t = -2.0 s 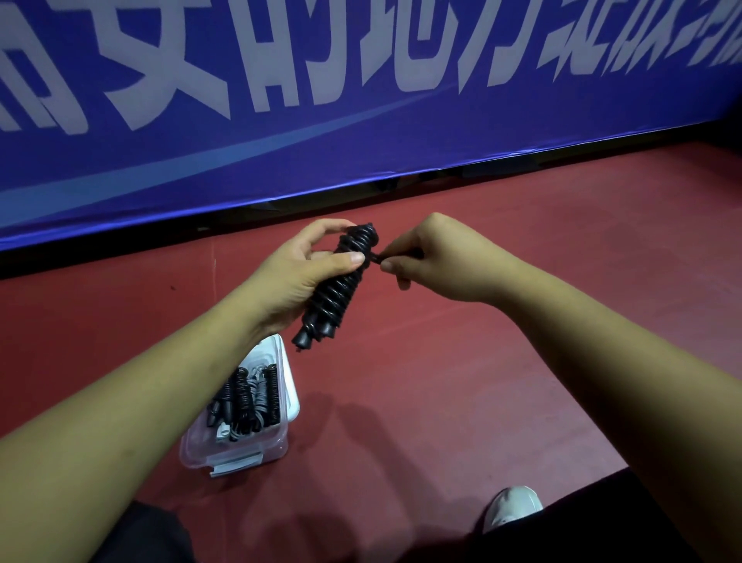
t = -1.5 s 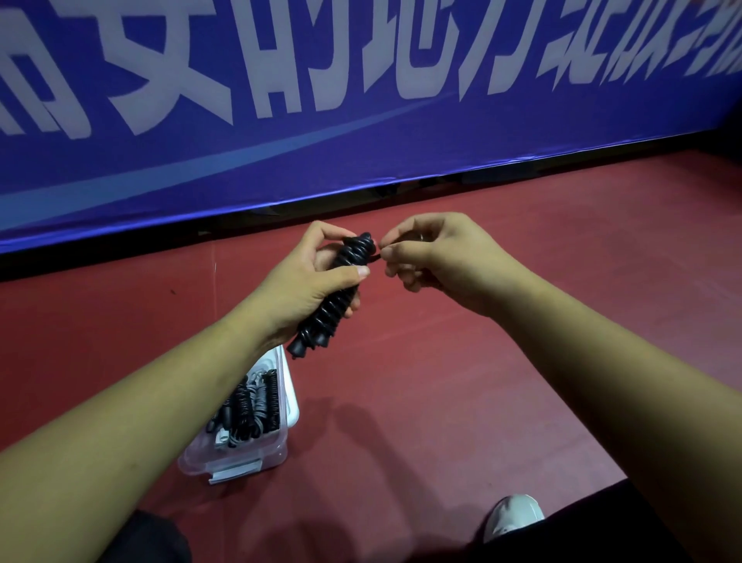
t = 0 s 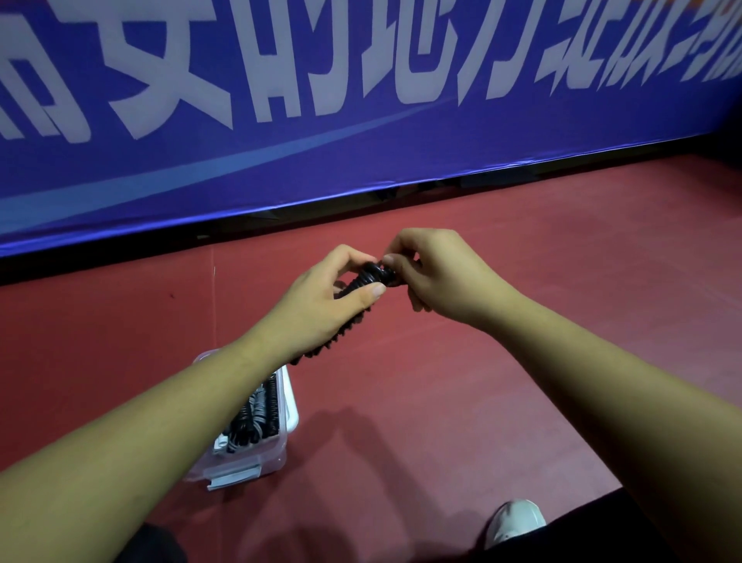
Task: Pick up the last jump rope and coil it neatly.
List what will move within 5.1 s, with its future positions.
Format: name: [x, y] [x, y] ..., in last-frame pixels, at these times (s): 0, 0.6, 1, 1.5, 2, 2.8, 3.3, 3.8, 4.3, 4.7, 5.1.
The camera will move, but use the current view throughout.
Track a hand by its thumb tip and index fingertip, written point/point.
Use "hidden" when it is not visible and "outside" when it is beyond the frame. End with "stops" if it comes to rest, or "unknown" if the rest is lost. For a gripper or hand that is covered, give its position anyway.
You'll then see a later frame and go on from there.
coiled black jump rope: [345, 309] [347, 311] [361, 312] [347, 302] [351, 305] [358, 301] [369, 309] [356, 315] [343, 315] [330, 312] [317, 323]
left hand: [383, 288]/[378, 269] [386, 281]/[376, 270] [396, 286]/[387, 272] [359, 259]/[352, 254] [377, 268]/[374, 240] [378, 293]/[378, 257] [387, 306]/[388, 263] [381, 285]/[381, 269] [367, 281]/[368, 267] [357, 309]/[352, 281] [341, 309]/[337, 292]
right hand: [390, 255]/[393, 270] [387, 243]/[394, 264] [396, 237]/[402, 266] [402, 240]/[384, 234] [402, 240]/[391, 243] [394, 267]/[388, 276] [398, 280]/[399, 287] [395, 254]/[397, 268] [379, 257]/[385, 264] [359, 270]/[377, 283] [367, 264]/[384, 282]

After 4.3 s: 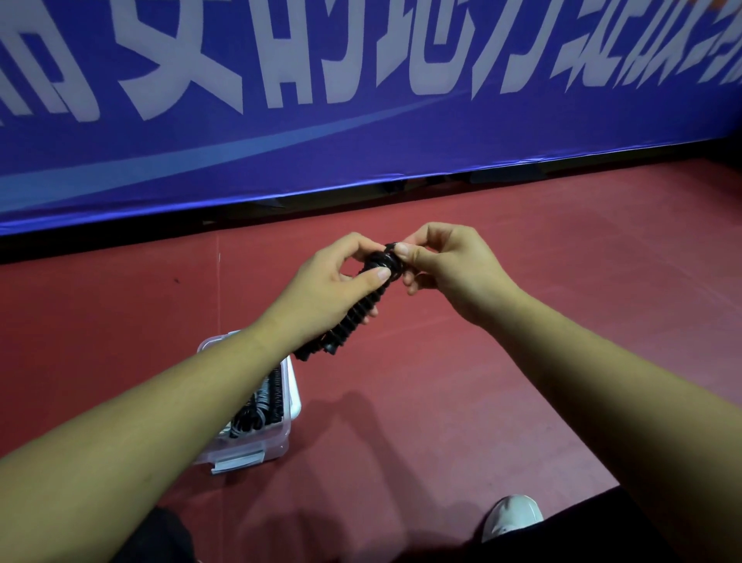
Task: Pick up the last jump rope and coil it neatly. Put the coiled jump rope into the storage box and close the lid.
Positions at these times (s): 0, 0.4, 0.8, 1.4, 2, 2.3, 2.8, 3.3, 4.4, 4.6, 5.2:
coiled black jump rope: [355, 305] [342, 302] [328, 313] [243, 304] [237, 385] [255, 397] [329, 347] [329, 347] [329, 347] [329, 347] hidden
clear plastic storage box: [243, 404] [243, 404] [243, 404] [243, 404] [243, 404] [243, 404] [244, 395] [321, 345] [342, 358] stops
white box lid with handle: [259, 378] [259, 378] [259, 378] [259, 378] [259, 378] [259, 378] [259, 378] [259, 378] [256, 380] [258, 382] [259, 310]
left hand: [383, 272]/[386, 257] [372, 299]/[368, 271] [356, 299]/[352, 282] [234, 325]/[239, 316] [235, 417]/[230, 375] [253, 422]/[252, 387] [204, 383]/[197, 389] [273, 337]/[276, 335] [230, 374]/[215, 391] [226, 385]/[213, 395] [230, 319]/[214, 309]
right hand: [396, 248]/[401, 256] [375, 261]/[393, 274] [382, 255]/[398, 273] [257, 267]/[266, 261] [242, 374]/[240, 350] [258, 377]/[257, 378] [281, 364]/[289, 380] [357, 317]/[359, 336] [266, 365]/[284, 360] [269, 376]/[285, 375] [282, 312]/[294, 303]

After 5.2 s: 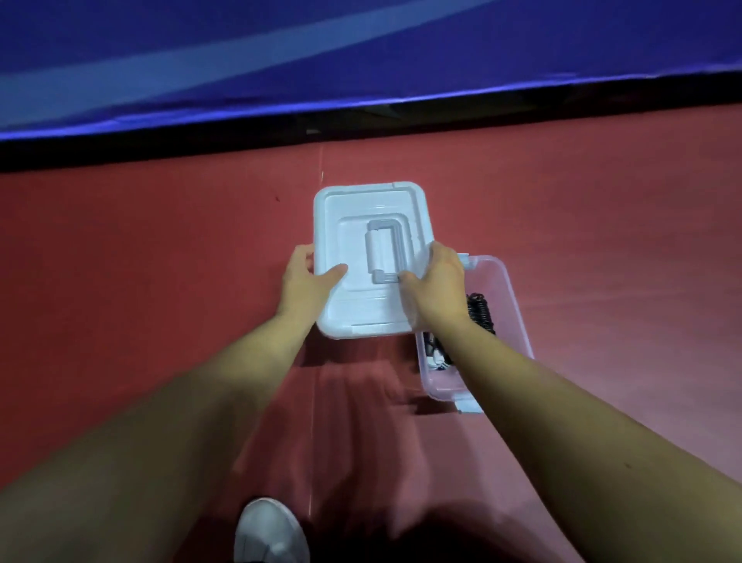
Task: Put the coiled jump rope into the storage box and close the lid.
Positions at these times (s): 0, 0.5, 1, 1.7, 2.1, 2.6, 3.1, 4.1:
white box lid with handle: [374, 260] [475, 328] [470, 331] [462, 323] [469, 313] [465, 317] [465, 324] [469, 329]
left hand: [342, 270]/[323, 253] [448, 346]/[427, 321] [440, 349]/[423, 313] [431, 328]/[406, 309] [428, 314]/[413, 316] [422, 324]/[412, 327] [431, 337]/[409, 324] [438, 308]/[402, 279]
right hand: [407, 271]/[423, 260] [517, 350]/[535, 337] [516, 363]/[519, 341] [515, 340]/[522, 319] [499, 369]/[513, 337] [484, 406]/[520, 362] [487, 418]/[544, 363] [472, 292]/[499, 265]

